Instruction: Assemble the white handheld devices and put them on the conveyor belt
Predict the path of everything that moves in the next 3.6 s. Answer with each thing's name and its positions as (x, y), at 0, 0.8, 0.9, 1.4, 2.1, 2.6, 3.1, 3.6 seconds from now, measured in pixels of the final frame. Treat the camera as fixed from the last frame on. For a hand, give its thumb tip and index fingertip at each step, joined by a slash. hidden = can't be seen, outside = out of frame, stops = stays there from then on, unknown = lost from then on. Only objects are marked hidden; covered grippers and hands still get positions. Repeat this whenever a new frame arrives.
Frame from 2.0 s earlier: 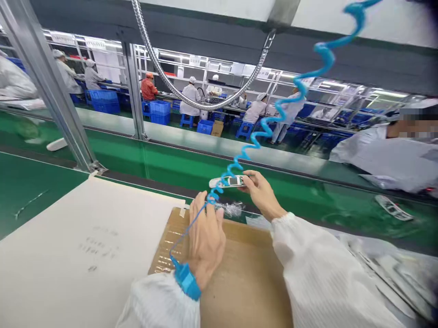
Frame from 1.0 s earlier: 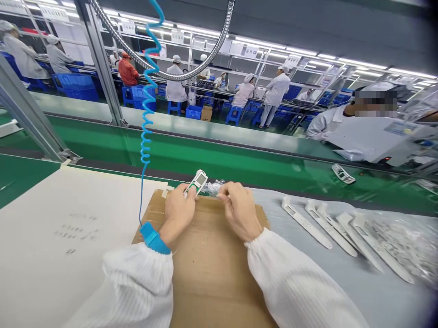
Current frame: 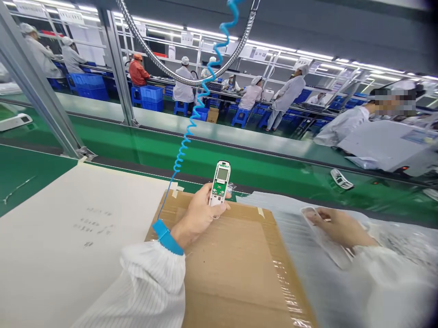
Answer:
white handheld device body with circuit board: (220, 185) (218, 193) (219, 193) (227, 199) (242, 222) (220, 203) (234, 204) hidden
white plastic front cover: (326, 238) (230, 207) (230, 205) (238, 204) (252, 228) (226, 207) (237, 207) hidden
left hand: (232, 204)/(225, 191) (226, 200)/(223, 194) (224, 195)/(225, 192) (233, 204)/(225, 191) (241, 230)/(233, 214) (241, 209)/(237, 195) (230, 213)/(230, 200) unknown
right hand: (304, 211)/(309, 217) (244, 197)/(235, 186) (244, 198)/(235, 186) (241, 202)/(234, 187) (258, 194)/(253, 206) (244, 194)/(231, 195) (252, 190)/(244, 193) (245, 194)/(239, 191)

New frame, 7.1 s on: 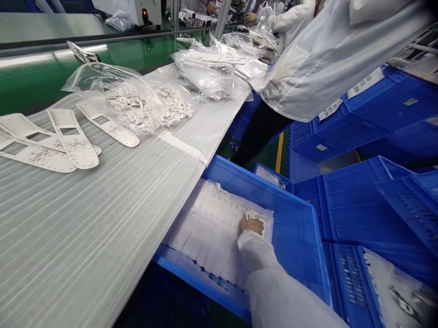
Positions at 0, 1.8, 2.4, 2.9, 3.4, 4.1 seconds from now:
stack of white plastic covers: (252, 220) (238, 152) (4, 211) outside outside outside
right hand: (244, 220)/(250, 219) (225, 164)/(229, 161) (0, 237)/(27, 194) outside/(24, 221) outside/(25, 214) (49, 152)/(80, 158)

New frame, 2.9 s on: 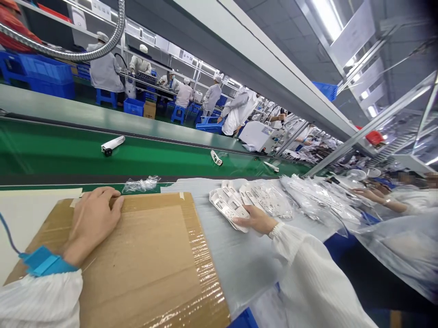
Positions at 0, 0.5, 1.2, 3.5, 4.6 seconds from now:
white handheld device body with circuit board: (216, 158) (216, 158) (216, 158) (167, 167) (139, 188)
white handheld device body with circuit board: (113, 145) (113, 145) (113, 145) outside outside
left hand: (122, 196)/(119, 196) (121, 197)/(119, 197) (120, 198)/(120, 198) outside (105, 193)/(113, 192)
right hand: (231, 218)/(237, 219) (234, 212)/(242, 218) (244, 199)/(244, 205) (159, 166)/(157, 164) (134, 181)/(132, 181)

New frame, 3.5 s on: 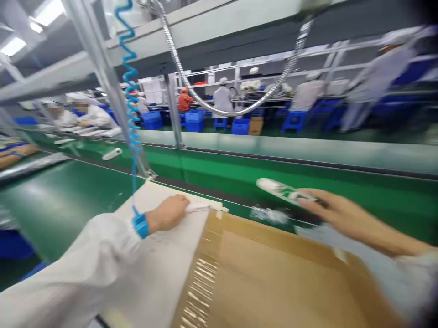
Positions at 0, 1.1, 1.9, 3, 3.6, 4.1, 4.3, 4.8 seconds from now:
white handheld device body with circuit board: (286, 192) (255, 214) (260, 220) (280, 239) (272, 231) (297, 239) stops
white plastic front cover: hidden hidden hidden (401, 307) (303, 259) (313, 253) (312, 252) (309, 252)
left hand: (186, 211)/(190, 210) (244, 217)/(248, 216) (264, 218)/(260, 223) (277, 227)/(267, 232) (278, 243)/(266, 237) (282, 244)/(279, 227) (284, 244)/(279, 230) (288, 244)/(278, 230)
right hand: (301, 201)/(295, 197) (273, 214)/(270, 214) (323, 228)/(319, 225) (343, 249)/(355, 255) (312, 251)/(292, 228) (305, 243)/(292, 224) (307, 243)/(293, 224) (308, 243)/(296, 224)

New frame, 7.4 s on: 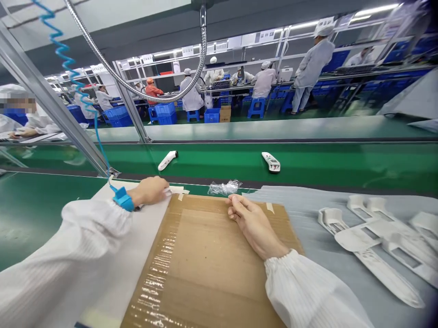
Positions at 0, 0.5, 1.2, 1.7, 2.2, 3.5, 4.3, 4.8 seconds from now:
white handheld device body with circuit board: (156, 192) (227, 204) (204, 195) (193, 189) (198, 195) (195, 186) (221, 204) (221, 206)
white handheld device body with circuit board: (271, 161) (271, 161) (271, 161) (271, 161) (271, 161) (271, 161) (271, 161) (191, 156)
white plastic front cover: (363, 236) (363, 236) (363, 236) (361, 237) (358, 239) (203, 217) (223, 209) (222, 210)
left hand: (169, 197)/(165, 194) (243, 233)/(242, 212) (207, 197)/(211, 196) (204, 191)/(201, 190) (208, 192)/(206, 191) (198, 184)/(203, 181) (226, 214)/(224, 207) (194, 160)/(190, 162)
right hand: (233, 195)/(228, 199) (237, 195)/(236, 189) (230, 205)/(230, 212) (268, 187)/(261, 188) (380, 235)/(360, 231) (223, 214)/(223, 199) (233, 204)/(232, 190) (232, 200)/(232, 195)

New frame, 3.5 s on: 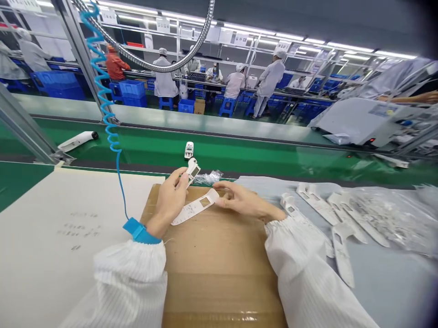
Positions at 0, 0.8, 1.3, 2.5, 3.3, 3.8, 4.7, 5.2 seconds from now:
white handheld device body with circuit board: (188, 175) (215, 193) (214, 195) (231, 190) (218, 190) (151, 144) (127, 148) (127, 148)
white handheld device body with circuit board: (189, 149) (189, 149) (176, 144) (169, 204) (169, 204) (169, 204) (213, 191) (190, 169)
white plastic front cover: (195, 208) (216, 198) (215, 199) (232, 193) (218, 190) (151, 144) (127, 148) (127, 148)
left hand: (188, 174)/(191, 171) (215, 203)/(211, 196) (178, 149)/(173, 151) (226, 198)/(215, 186) (213, 190)/(206, 189) (170, 163)/(164, 163) (208, 194)/(213, 191) (192, 172)/(195, 179)
right hand: (212, 203)/(209, 189) (222, 193)/(219, 180) (221, 189)/(218, 184) (244, 172)/(232, 178) (238, 175)/(225, 180) (228, 180)/(221, 182) (226, 188)/(224, 187) (219, 177)/(220, 182)

